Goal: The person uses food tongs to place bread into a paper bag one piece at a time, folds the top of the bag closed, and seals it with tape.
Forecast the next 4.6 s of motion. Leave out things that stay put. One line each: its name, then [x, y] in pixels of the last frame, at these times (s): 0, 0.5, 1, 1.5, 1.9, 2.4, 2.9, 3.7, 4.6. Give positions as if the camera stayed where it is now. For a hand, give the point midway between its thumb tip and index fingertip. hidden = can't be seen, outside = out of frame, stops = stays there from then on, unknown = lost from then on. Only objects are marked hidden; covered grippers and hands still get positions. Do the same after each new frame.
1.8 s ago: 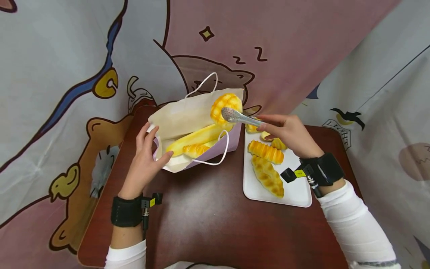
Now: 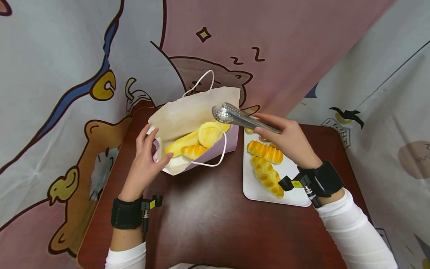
metal food tongs: [242, 120] [270, 129] [286, 159] [292, 190] [286, 197] [285, 202] [281, 203] [279, 198] [288, 203]
right hand: [256, 123] [284, 137] [296, 170] [302, 197] [297, 203] [295, 207] [289, 210] [285, 208] [294, 212]

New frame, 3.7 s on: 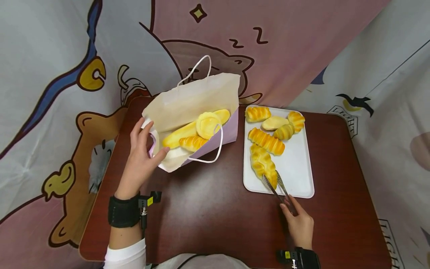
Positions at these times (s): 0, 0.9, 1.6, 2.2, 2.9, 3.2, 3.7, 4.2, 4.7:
metal food tongs: [282, 192] [291, 198] [301, 195] [319, 165] [278, 124] [266, 120] [254, 114] [235, 109] [223, 111]
large braided bread: [264, 167] [270, 170] [280, 161] [290, 127] [234, 101] [227, 104] [211, 104] [201, 109] [198, 116]
left hand: [158, 138] [158, 138] [158, 138] [155, 139] [152, 138] [152, 137] [153, 137] [150, 139] [149, 138]
right hand: [287, 202] [297, 207] [308, 206] [326, 176] [292, 133] [283, 128] [267, 117] [248, 109] [234, 110]

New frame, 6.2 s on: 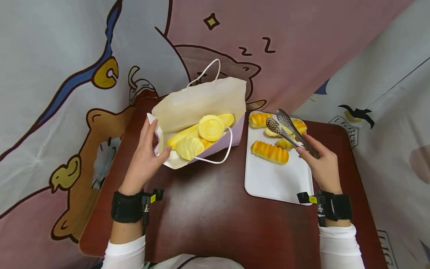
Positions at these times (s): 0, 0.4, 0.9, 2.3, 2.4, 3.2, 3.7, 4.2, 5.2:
metal food tongs: [292, 133] [304, 153] [306, 170] [286, 169] [286, 170] [287, 175] [291, 174] [300, 159] [287, 118]
long ridged orange bread roll: [270, 152] [270, 152] [270, 152] [270, 152] [270, 152] [270, 154] [275, 152] [282, 133] [258, 92]
right hand: [302, 142] [313, 163] [314, 181] [288, 178] [288, 178] [289, 186] [293, 187] [302, 172] [290, 133]

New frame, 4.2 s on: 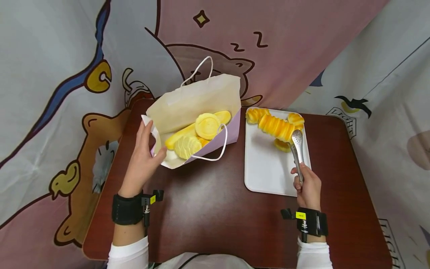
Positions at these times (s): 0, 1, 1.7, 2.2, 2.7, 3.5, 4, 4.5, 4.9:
metal food tongs: [297, 153] [281, 112] [236, 104] [218, 106] [215, 99] [242, 88] [272, 100] [296, 128] [305, 147]
long ridged orange bread roll: [277, 128] [250, 87] [207, 105] [197, 115] [202, 122] [226, 119] stops
right hand: [300, 166] [285, 127] [251, 118] [231, 113] [229, 109] [259, 104] [284, 117] [305, 141] [312, 160]

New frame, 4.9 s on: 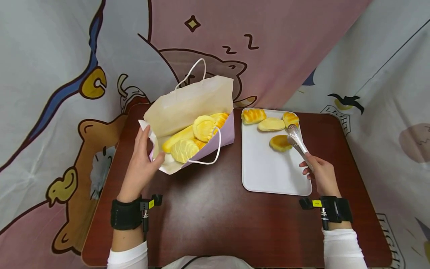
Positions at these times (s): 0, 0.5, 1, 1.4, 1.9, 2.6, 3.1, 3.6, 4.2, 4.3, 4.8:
metal food tongs: [299, 145] [301, 155] [296, 154] [294, 151] [288, 148] [287, 149] [287, 150] [292, 146] [290, 132] [291, 128] [280, 110]
small dark yellow croissant: [281, 143] [281, 143] [281, 143] [281, 143] [278, 139] [279, 138] [279, 139] [283, 135] [280, 119] [279, 115] [264, 94]
right hand: [307, 157] [310, 169] [305, 167] [303, 163] [295, 160] [291, 161] [292, 161] [299, 158] [299, 145] [299, 142] [291, 123]

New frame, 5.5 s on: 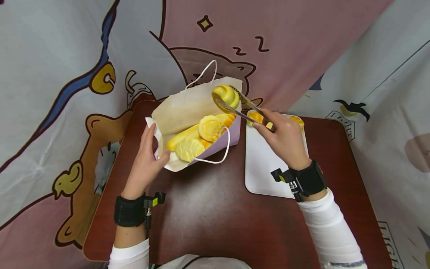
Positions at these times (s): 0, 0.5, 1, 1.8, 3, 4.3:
metal food tongs: [243, 108] [226, 113] [220, 116] [227, 112] [290, 145] [299, 141]
small dark yellow croissant: [226, 98] [207, 106] [198, 130] stops
right hand: [257, 118] [235, 120] [230, 123] [238, 121] [297, 159] [301, 146]

